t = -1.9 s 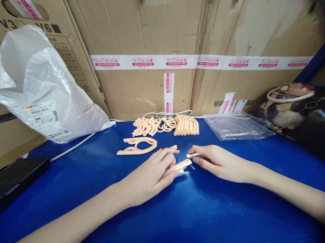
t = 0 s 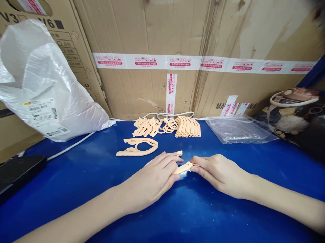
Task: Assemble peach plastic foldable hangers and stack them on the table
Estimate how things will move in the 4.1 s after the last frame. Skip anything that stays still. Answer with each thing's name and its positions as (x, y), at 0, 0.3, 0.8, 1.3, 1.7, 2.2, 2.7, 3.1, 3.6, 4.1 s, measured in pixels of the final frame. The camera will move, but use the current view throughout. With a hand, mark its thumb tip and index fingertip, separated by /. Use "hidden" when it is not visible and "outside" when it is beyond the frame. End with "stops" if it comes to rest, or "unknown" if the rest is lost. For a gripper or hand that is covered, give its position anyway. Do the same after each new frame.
peach folding hanger: (170, 166) (171, 167) (172, 169) (172, 171) (173, 171) (172, 172) (172, 174) (170, 179) (172, 179) (169, 176)
small peach hanger end piece: (194, 165) (194, 168) (198, 171) (201, 173) (202, 173) (201, 174) (202, 176) (198, 172) (191, 175) (185, 179)
left hand: (178, 177)/(190, 168) (178, 178)/(189, 169) (179, 180)/(185, 177) (180, 181)/(182, 182) (181, 182)/(186, 177) (181, 183)/(184, 181) (178, 177)/(178, 186) (172, 175)/(180, 173) (175, 177)/(181, 165) (177, 177)/(180, 167)
right hand: (191, 168)/(199, 175) (193, 171)/(198, 174) (194, 174)/(194, 174) (194, 174)/(199, 179) (189, 176)/(199, 179) (190, 177)/(199, 181) (191, 189)/(201, 183) (202, 183)/(197, 184) (196, 201)/(200, 188) (199, 187)/(186, 190)

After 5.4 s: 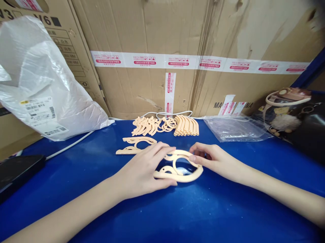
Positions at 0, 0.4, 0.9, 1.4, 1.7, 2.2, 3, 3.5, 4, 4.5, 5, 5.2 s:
peach folding hanger: (177, 167) (173, 159) (173, 166) (138, 139) (139, 142) stops
left hand: (175, 183)/(177, 151) (171, 170)/(174, 143) (180, 187)/(180, 149) (143, 149)/(144, 128) (140, 152)/(141, 132) (142, 153)/(145, 133) (142, 153)/(143, 133) (130, 135)/(130, 127) (125, 142)/(126, 140) (126, 140)/(127, 139) (128, 141)/(129, 135) (119, 142)/(118, 140)
right hand: (188, 158)/(190, 160) (190, 156)/(195, 165) (189, 164)/(196, 170) (188, 174)/(179, 159) stops

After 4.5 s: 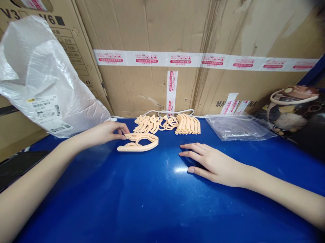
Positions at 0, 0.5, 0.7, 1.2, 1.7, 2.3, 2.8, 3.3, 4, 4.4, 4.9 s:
left hand: (128, 137)/(129, 137) (130, 139)/(131, 133) (122, 139)/(121, 137) (122, 151)/(118, 151) (121, 152)/(120, 145) (125, 151)/(132, 121) (126, 150)/(134, 123) (123, 148)/(132, 123) (122, 146)/(132, 123) (121, 149)/(130, 123) (167, 152)/(170, 135)

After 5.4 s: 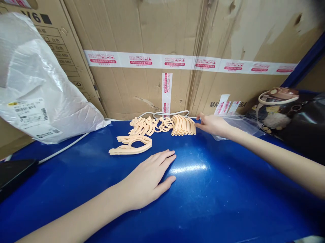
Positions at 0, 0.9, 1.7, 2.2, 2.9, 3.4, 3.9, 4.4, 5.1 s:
curved peach hanger arm: (191, 125) (210, 150) (181, 186) (182, 186) (182, 186) (182, 180) stops
curved peach hanger arm: (194, 125) (211, 148) (179, 179) (180, 180) (180, 179) (179, 175) (179, 173) stops
peach hanger hook: hidden hidden hidden (166, 121) (158, 113) (183, 140) (184, 146) stops
left hand: (176, 178)/(178, 157) (173, 178)/(178, 156) (174, 191)/(166, 183) (175, 191)/(167, 183) (174, 192)/(165, 181) (174, 184)/(165, 177) (178, 185)/(164, 175) (140, 129)/(128, 132) (135, 126)/(130, 130)
right hand: (195, 124)/(197, 120) (206, 145)/(206, 141) (183, 179)/(184, 179) (170, 125)/(172, 125) (164, 114)/(167, 120) (191, 143)/(192, 144) (185, 155)/(183, 156) (188, 153)/(184, 154) (189, 153)/(184, 154)

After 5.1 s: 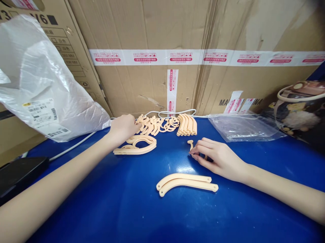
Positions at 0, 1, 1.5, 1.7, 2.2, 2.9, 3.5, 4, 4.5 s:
curved peach hanger arm: (187, 183) (187, 183) (187, 183) (187, 183) (187, 183) (187, 183) (188, 183) (199, 190) (159, 159)
peach hanger hook: (192, 148) (197, 150) (193, 150) (195, 152) (192, 152) (198, 155) (195, 146) stops
pair of peach hanger end pieces: (139, 124) (178, 152) (178, 157) (177, 153) (173, 154) stops
left hand: (139, 125)/(135, 129) (167, 159)/(170, 165) (172, 166)/(170, 161) (167, 161)/(167, 161) (165, 158)/(167, 157) (166, 161)/(172, 156) (174, 193)/(167, 193) (177, 169)/(171, 173) (169, 155)/(162, 171)
right hand: (195, 155)/(190, 157) (194, 155)/(194, 156) (190, 159)/(185, 151) (188, 157)/(185, 151) (185, 158)/(183, 157) (198, 149)/(192, 148) (191, 154)/(191, 158) (191, 153)/(188, 155) (191, 156)/(185, 141)

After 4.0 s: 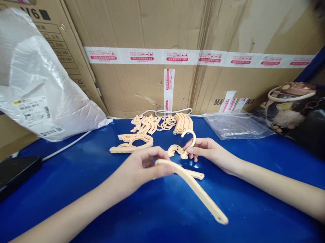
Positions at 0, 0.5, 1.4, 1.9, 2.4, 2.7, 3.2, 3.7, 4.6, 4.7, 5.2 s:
curved peach hanger arm: (193, 184) (155, 156) (158, 167) (161, 167) (161, 166) (160, 166) (160, 167) stops
left hand: (172, 165)/(167, 169) (165, 152)/(158, 167) (173, 171)/(175, 166) (174, 173)/(177, 167) (176, 175)/(178, 166) (175, 174)/(177, 166) (174, 175)/(177, 165) (174, 176)/(177, 162) (175, 173)/(182, 158) (174, 172)/(181, 159) (171, 170)/(182, 159)
right hand: (186, 150)/(183, 152) (186, 153)/(180, 139) (187, 154)/(183, 137) (186, 154)/(180, 139) (186, 156)/(177, 139) (185, 155)/(177, 139) (184, 154)/(178, 134) stops

